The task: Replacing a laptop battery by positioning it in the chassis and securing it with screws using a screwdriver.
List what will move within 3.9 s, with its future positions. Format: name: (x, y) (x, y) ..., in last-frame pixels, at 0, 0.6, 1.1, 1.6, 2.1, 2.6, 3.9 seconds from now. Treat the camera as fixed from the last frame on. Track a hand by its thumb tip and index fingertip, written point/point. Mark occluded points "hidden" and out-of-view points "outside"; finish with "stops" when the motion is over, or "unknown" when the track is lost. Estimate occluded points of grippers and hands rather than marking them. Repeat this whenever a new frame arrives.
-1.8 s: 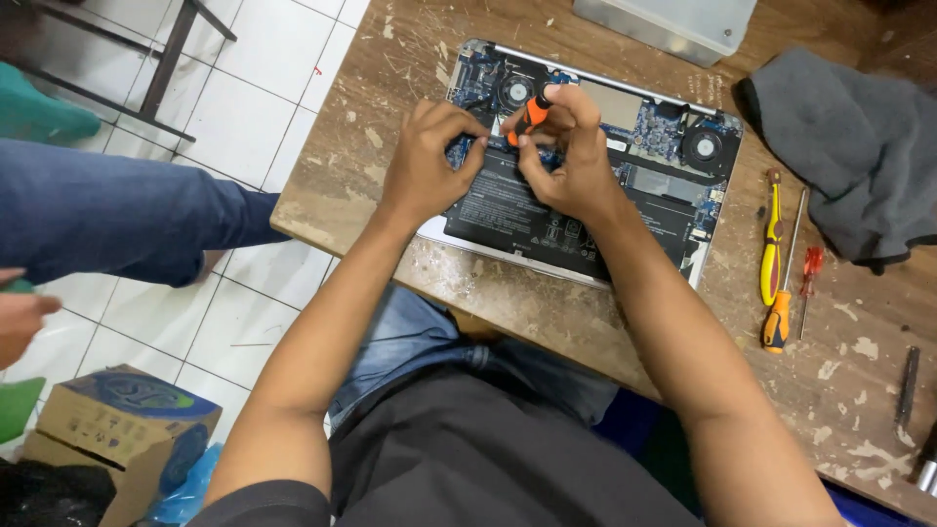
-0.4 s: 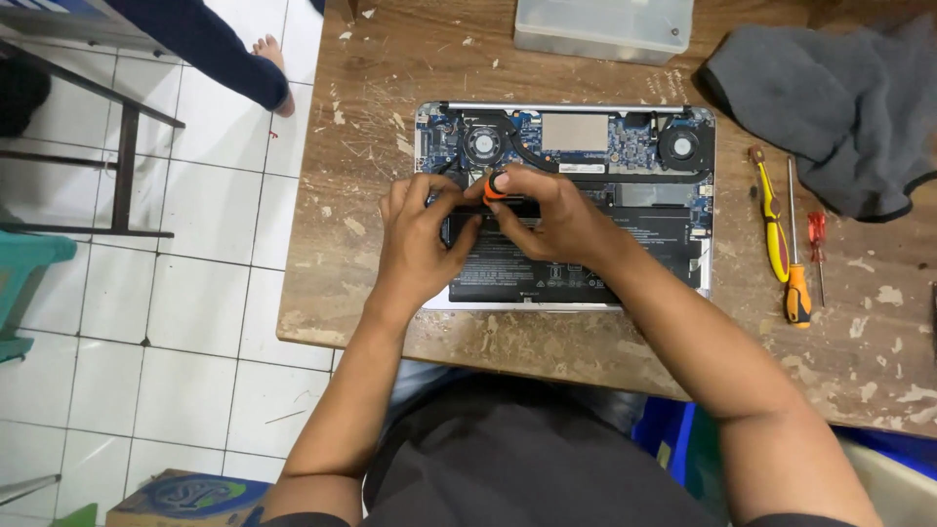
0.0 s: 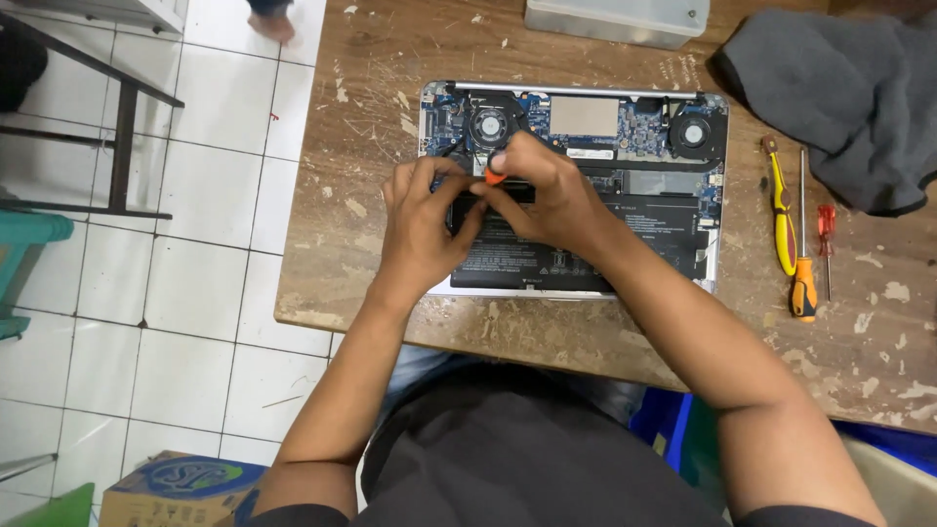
orange and black precision screwdriver: (495, 171) (588, 132) (662, 124) (661, 116) (632, 138) (578, 173) (575, 181)
left hand: (480, 209)/(478, 191) (486, 205)/(486, 184) (493, 197)/(502, 183) (497, 193)/(502, 180) (503, 194)/(499, 182) (505, 209)/(500, 203) (496, 208)/(496, 202)
right hand: (480, 187)/(493, 160) (551, 152)/(627, 106) (625, 137)/(726, 88) (630, 129)/(714, 80) (608, 149)/(678, 107) (559, 187)/(618, 144) (554, 193)/(619, 141)

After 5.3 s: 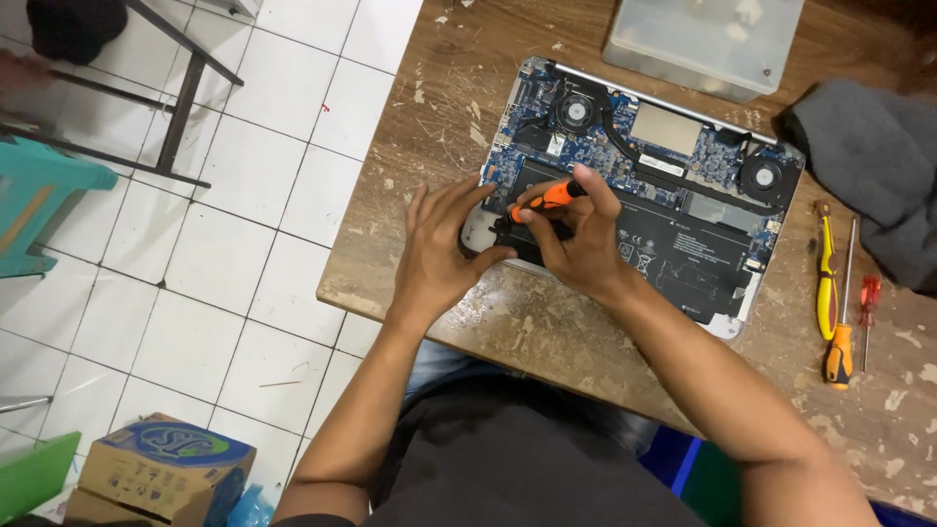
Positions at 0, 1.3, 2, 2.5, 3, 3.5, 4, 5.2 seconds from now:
orange and black precision screwdriver: (545, 201) (501, 212) (507, 204) (523, 198) (519, 214) (539, 255) (743, 186) (755, 163)
open laptop with black battery: (637, 198) (632, 191) (633, 191) (632, 193) (634, 195) (628, 216) stops
left hand: (520, 258)/(493, 185) (513, 253)/(489, 188) (511, 255)/(493, 203) (512, 253)/(497, 206) (507, 248)/(493, 221) (519, 278)/(500, 264) (644, 271)/(633, 199) (665, 214)/(640, 144)
right hand: (528, 210)/(580, 159) (494, 226)/(487, 193) (499, 221)/(499, 186) (505, 220)/(531, 171) (499, 231)/(519, 196) (518, 270)/(547, 229) (707, 187)/(807, 165) (734, 164)/(797, 152)

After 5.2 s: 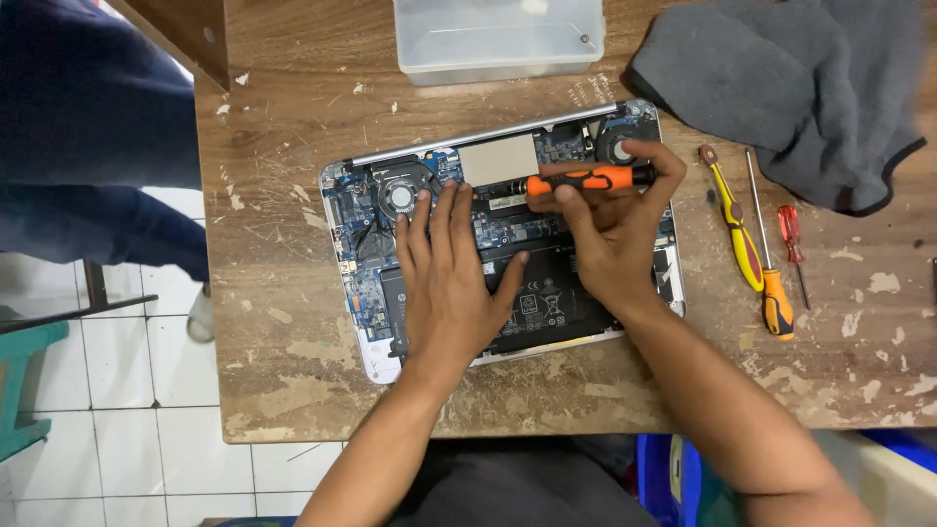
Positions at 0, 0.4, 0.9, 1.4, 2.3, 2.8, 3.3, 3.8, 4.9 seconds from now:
orange and black precision screwdriver: (583, 181) (571, 209) (575, 212) (574, 225) (480, 300) (483, 327) (470, 331) (460, 349) (454, 365)
open laptop with black battery: (502, 239) (502, 239) (502, 239) (502, 239) (508, 236) (502, 220) stops
left hand: (524, 252)/(467, 189) (499, 250)/(488, 230) (490, 252)/(488, 245) (497, 268)/(492, 256) (436, 381)/(365, 331) (416, 361)/(426, 343) (409, 362)/(435, 342) stops
right hand: (564, 187)/(619, 159) (564, 210)/(622, 160) (567, 217)/(625, 166) (560, 232)/(610, 189) (465, 312)/(507, 243) (467, 335)/(479, 284) (459, 340)/(462, 307) (451, 352)/(442, 342) (444, 368)/(432, 365)

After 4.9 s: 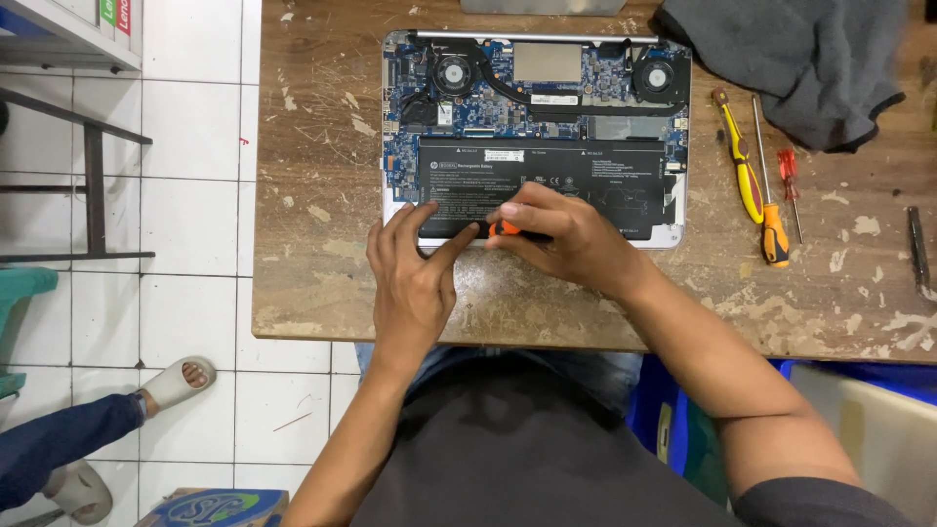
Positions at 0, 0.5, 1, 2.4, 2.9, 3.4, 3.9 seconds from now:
orange and black precision screwdriver: (507, 227) (502, 232) (508, 226) (583, 173) (607, 127) (594, 115) (575, 95)
open laptop with black battery: (536, 139) (535, 141) (536, 141) (542, 162) (504, 167) stops
left hand: (448, 251)/(476, 234) (466, 254)/(473, 236) (479, 255)/(486, 244) (510, 264)/(490, 236) (537, 227)/(510, 179) (551, 208)/(521, 152) (549, 204)/(520, 147)
right hand: (491, 241)/(494, 211) (485, 245)/(473, 213) (500, 243)/(500, 204) (550, 195)/(619, 126) (577, 137)/(652, 74) (583, 119)/(622, 105) (559, 98)/(601, 95)

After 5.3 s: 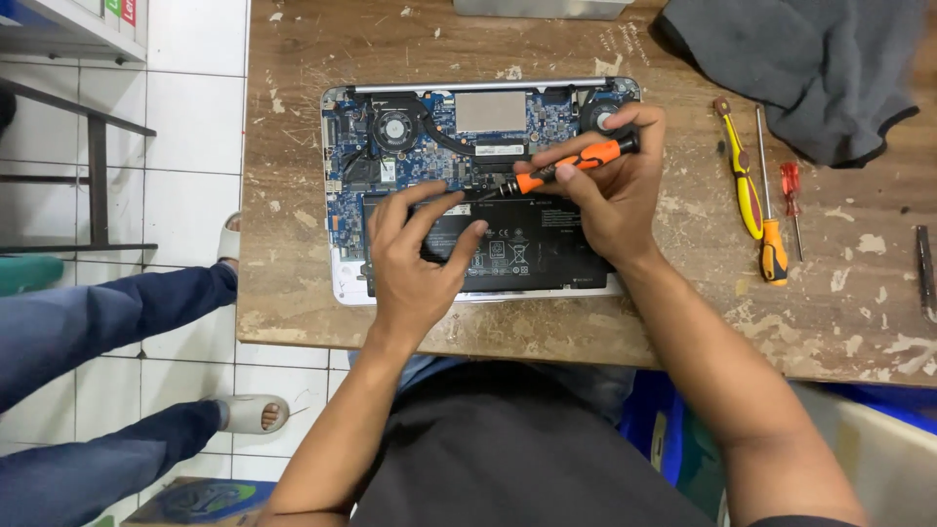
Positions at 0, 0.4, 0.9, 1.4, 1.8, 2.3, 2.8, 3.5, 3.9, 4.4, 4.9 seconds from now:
orange and black precision screwdriver: (568, 165) (546, 195) (537, 199) (536, 200) (555, 182) (731, 175) (681, 187) (670, 188) (661, 194) (652, 198) (651, 191)
left hand: (484, 225)/(462, 198) (472, 239)/(459, 232) (463, 236)/(459, 236) (451, 228)/(454, 232) (478, 215)/(476, 217) (609, 266)/(604, 213) (626, 278)/(625, 239) stops
right hand: (560, 165)/(609, 123) (533, 197)/(572, 150) (526, 200)/(560, 156) (519, 210)/(556, 172) (543, 188)/(579, 148) (706, 172)/(791, 146) (647, 191)/(718, 153) (643, 198)/(702, 159) (630, 210)/(677, 170) (633, 213)/(676, 181) (624, 213)/(664, 167)

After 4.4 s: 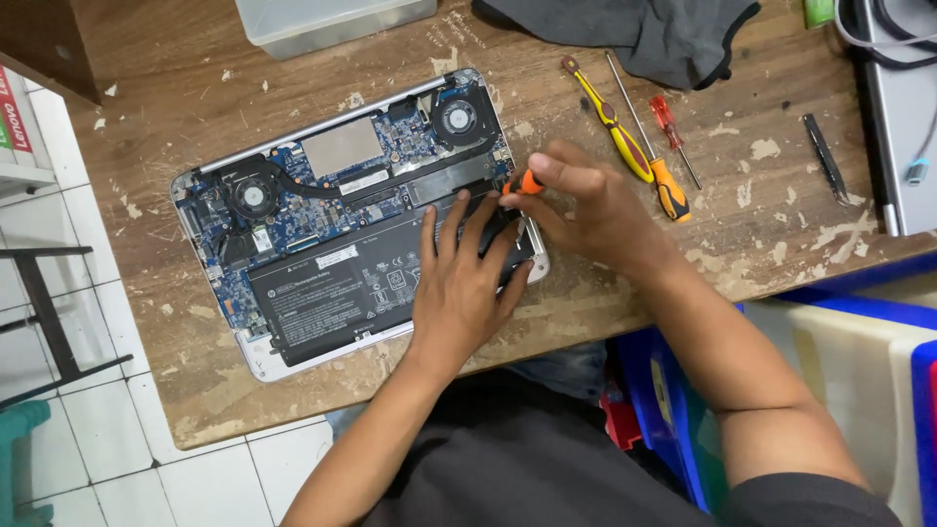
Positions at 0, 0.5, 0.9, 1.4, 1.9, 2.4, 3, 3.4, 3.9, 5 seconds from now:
orange and black precision screwdriver: (524, 183) (515, 178) (509, 188) (504, 159) (499, 156) (508, 140) (501, 139) (553, 105) (535, 130) (499, 161)
left hand: (531, 262)/(518, 225) (529, 262)/(516, 228) (529, 262)/(516, 228) (525, 257)/(510, 225) (517, 237)/(500, 206) (515, 237)/(505, 204) (517, 238)/(506, 204) (512, 232)/(491, 197) (505, 247)/(497, 202) (505, 236)/(484, 190)
right hand: (516, 200)/(534, 162) (504, 204)/(512, 155) (491, 205)/(486, 164) (505, 181)/(494, 139) (493, 177)/(494, 133) (489, 168)/(512, 108) (495, 164)/(499, 102) (529, 122)/(577, 68) (513, 150)/(556, 78) (492, 183)/(491, 138)

